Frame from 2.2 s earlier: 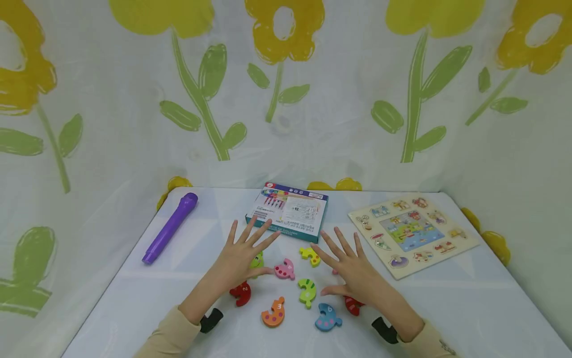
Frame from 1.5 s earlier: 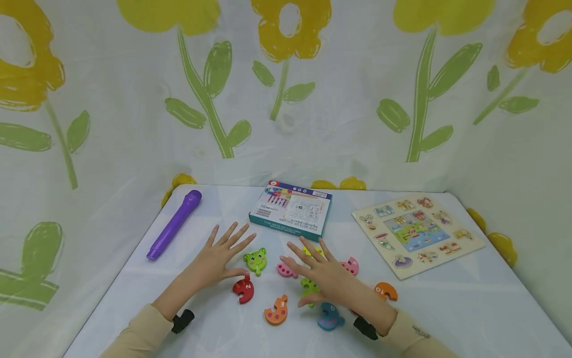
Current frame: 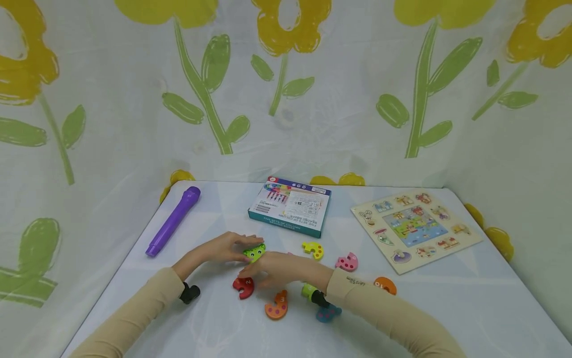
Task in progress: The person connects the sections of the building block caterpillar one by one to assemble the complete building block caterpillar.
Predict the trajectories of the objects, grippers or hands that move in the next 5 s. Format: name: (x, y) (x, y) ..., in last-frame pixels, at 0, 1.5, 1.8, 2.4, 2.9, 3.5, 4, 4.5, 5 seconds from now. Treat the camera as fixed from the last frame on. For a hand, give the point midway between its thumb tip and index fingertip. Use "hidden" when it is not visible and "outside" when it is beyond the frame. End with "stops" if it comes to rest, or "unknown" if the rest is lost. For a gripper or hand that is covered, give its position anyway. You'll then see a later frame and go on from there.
green caterpillar head block: (255, 253) (252, 257) (250, 258) (250, 258) (249, 258) (247, 260) stops
red caterpillar block: (243, 286) (248, 293) (249, 294) (251, 294) (260, 287) (269, 276) (265, 267) (261, 266) (259, 265)
left hand: (255, 253) (250, 255) (249, 255) (252, 254) (249, 255) (241, 257) (239, 258) stops
right hand: (246, 287) (245, 295) (246, 296) (247, 298) (256, 291) (263, 277) (260, 269) (256, 267) (255, 268)

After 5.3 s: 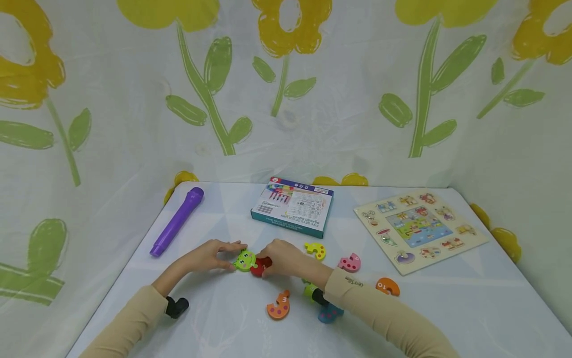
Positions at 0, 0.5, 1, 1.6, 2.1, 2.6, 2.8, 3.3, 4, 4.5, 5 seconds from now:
red caterpillar block: (260, 266) (261, 267) (260, 268) (260, 268) (257, 272) (255, 275) (250, 276) stops
orange dotted caterpillar block: (279, 307) (279, 307) (279, 307) (279, 307) (278, 308) (276, 309) (276, 309) (276, 308) (275, 301) (271, 291) (267, 285)
left hand: (239, 259) (239, 259) (239, 258) (242, 258) (247, 259) (251, 260) stops
right hand: (256, 269) (255, 270) (267, 268) (282, 294) (283, 308) (275, 307) (273, 307) (273, 308) (273, 300) (270, 290) (266, 284)

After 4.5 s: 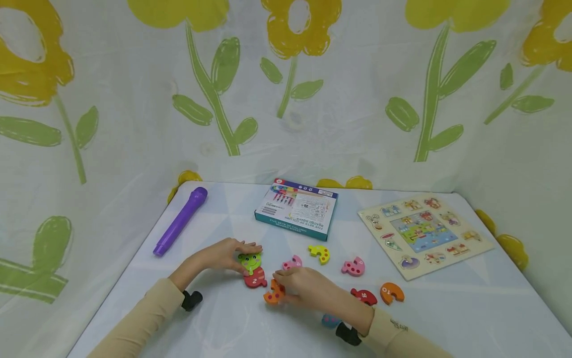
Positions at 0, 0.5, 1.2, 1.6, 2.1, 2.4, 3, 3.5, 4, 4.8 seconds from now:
orange dotted caterpillar block: (274, 293) (271, 287) (267, 283) stops
right hand: (273, 292) (269, 286) (265, 283) (265, 282) (265, 283) (267, 285) (275, 284) (285, 277) (293, 276) (288, 267)

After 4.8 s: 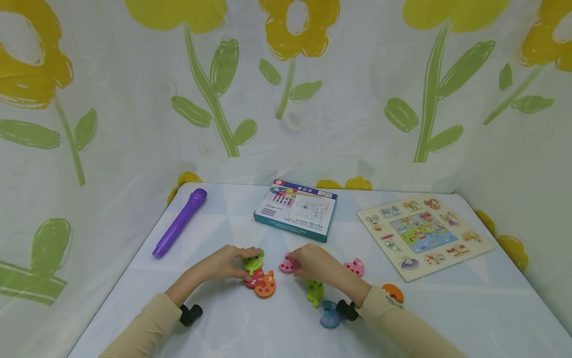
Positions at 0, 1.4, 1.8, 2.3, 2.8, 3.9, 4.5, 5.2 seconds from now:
pink dotted caterpillar block: (289, 266) (287, 266) (287, 267) (285, 268) (281, 271) (276, 275) stops
right hand: (287, 268) (281, 270) (279, 271) (278, 270) (274, 273) (268, 280) (270, 280) (291, 281)

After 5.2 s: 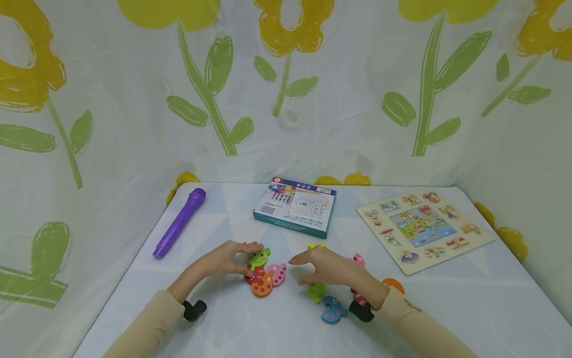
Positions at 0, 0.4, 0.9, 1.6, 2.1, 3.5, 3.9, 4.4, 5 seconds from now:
green striped caterpillar block: (316, 289) (316, 289) (315, 287) (313, 285) (310, 281) (294, 275) stops
right hand: (291, 277) (304, 284) (313, 290) (308, 293) (306, 286) (289, 279) (287, 280) stops

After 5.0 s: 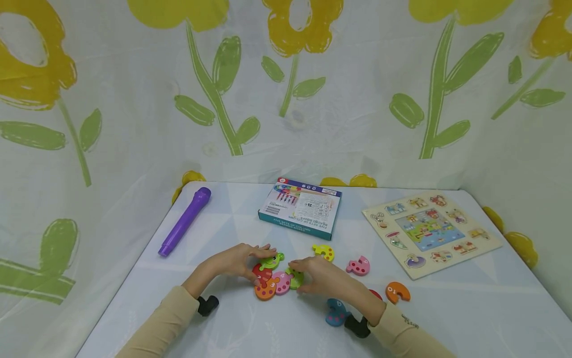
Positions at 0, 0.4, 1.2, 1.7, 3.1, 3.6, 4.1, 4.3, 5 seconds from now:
blue caterpillar block: (337, 313) (337, 313) (337, 313) (337, 313) (333, 311) (325, 305) (316, 299) (314, 297) (310, 290)
right hand: (290, 282) (295, 282) (317, 290) (326, 299) (329, 312) (319, 306) (313, 299) (311, 298) (307, 291)

